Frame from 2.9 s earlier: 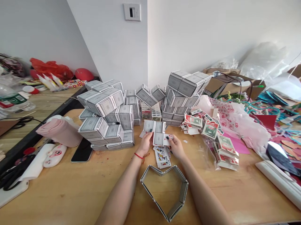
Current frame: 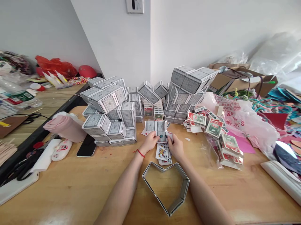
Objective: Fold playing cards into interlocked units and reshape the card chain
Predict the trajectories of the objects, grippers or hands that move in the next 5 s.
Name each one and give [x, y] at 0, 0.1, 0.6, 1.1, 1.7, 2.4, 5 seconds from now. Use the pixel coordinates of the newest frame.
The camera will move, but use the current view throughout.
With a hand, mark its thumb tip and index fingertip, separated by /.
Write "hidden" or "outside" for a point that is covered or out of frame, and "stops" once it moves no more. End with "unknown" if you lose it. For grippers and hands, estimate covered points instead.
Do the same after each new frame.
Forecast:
interlocked grey-backed card unit: [158, 129] [157, 129] [156, 127] [158, 129] [158, 129] [160, 129] [168, 127]
left hand: [164, 137]/[163, 136] [163, 137]/[162, 137] [163, 135]/[162, 133] [164, 137]/[165, 135] [165, 137]/[166, 134] [167, 142]/[164, 137] unknown
right hand: [167, 138]/[169, 142] [167, 138]/[167, 140] [172, 134]/[168, 136] [168, 137]/[166, 135] [168, 136]/[164, 137] [167, 135]/[165, 140] [174, 133]/[171, 132]

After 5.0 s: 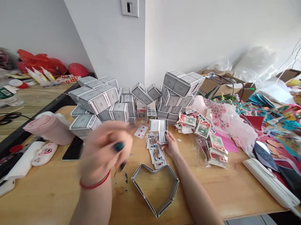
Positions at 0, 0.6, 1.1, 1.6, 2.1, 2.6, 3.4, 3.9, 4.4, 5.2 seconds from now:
interlocked grey-backed card unit: [160, 129] [154, 128] [149, 133] [147, 133] [147, 134] [148, 135] [153, 139] stops
black queen playing card: [152, 141] [152, 141] [155, 141] [165, 137] [162, 140] [162, 141] [165, 140] [164, 140] [164, 140] [162, 137]
right hand: [165, 135]/[163, 134] [169, 133]/[162, 135] [153, 147]/[158, 133] [166, 137]/[168, 137] [163, 140]/[162, 140] [163, 141]/[161, 138] [165, 138]/[164, 134] stops

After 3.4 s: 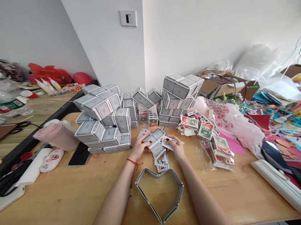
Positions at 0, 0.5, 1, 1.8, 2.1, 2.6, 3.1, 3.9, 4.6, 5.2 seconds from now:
black queen playing card: [168, 142] [167, 143] [166, 143] [165, 140] [164, 139] [165, 142] [164, 142] [164, 139] [163, 141] [162, 141]
right hand: [168, 141]/[167, 137] [168, 140]/[167, 138] [168, 140]/[167, 137] [167, 139]/[166, 138] [167, 138]/[166, 138] [166, 139]/[166, 140] [165, 141]/[165, 140] [166, 138]/[166, 140] [163, 141]/[165, 144] [162, 141]/[162, 143]

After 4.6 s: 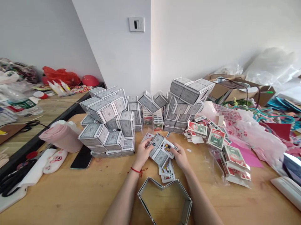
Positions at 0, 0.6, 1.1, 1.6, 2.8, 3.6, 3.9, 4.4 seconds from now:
interlocked grey-backed card unit: [158, 149] [159, 150] [161, 151] [159, 150] [160, 150] [159, 151] [161, 154] [164, 157]
left hand: [154, 146]/[154, 139] [154, 147]/[154, 139] [156, 148]/[156, 140] [154, 147]/[155, 139] [153, 143]/[155, 142] [154, 145]/[155, 142] [157, 147]/[159, 144] [163, 155]/[161, 146]
right hand: [169, 148]/[171, 152] [168, 148]/[168, 150] [167, 147]/[166, 149] [167, 147]/[169, 152] [168, 147]/[170, 151] [170, 154]/[169, 157] [167, 153]/[168, 152] [166, 149]/[170, 152]

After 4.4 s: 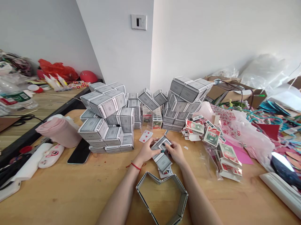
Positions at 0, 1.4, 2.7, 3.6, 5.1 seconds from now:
interlocked grey-backed card unit: [162, 153] [161, 151] [156, 135] [154, 136] [160, 143]
black-suit face playing card: [166, 173] [166, 173] [165, 153] [169, 146] [167, 150]
left hand: [162, 151]/[160, 142] [162, 149]/[159, 141] [151, 137]/[152, 133] [149, 135]/[151, 135] [153, 138]/[154, 136]
right hand: [164, 145]/[167, 149] [165, 145]/[168, 149] [161, 154]/[164, 149] [170, 146]/[172, 149] [163, 151]/[162, 149]

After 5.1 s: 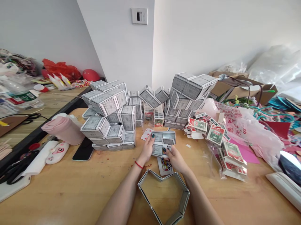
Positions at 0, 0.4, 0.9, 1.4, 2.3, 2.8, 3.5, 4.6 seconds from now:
interlocked grey-backed card unit: [161, 141] [163, 141] [166, 142] [163, 135] [160, 133] [163, 135] [165, 137] [166, 139]
black-suit face playing card: [167, 149] [167, 149] [167, 151] [169, 143] [165, 142] [167, 144] [163, 147] hidden
left hand: [154, 137]/[156, 134] [155, 137]/[156, 133] [158, 139]/[159, 134] [163, 143]/[163, 135] [161, 142]/[159, 133] [163, 146]/[162, 137] [163, 152]/[161, 134] [166, 145]/[164, 140]
right hand: [165, 149]/[164, 147] [163, 149]/[164, 150] [162, 150]/[163, 151] [168, 146]/[169, 152] [166, 146]/[163, 151] [166, 147]/[163, 149] [164, 147]/[161, 151] [163, 149]/[160, 151]

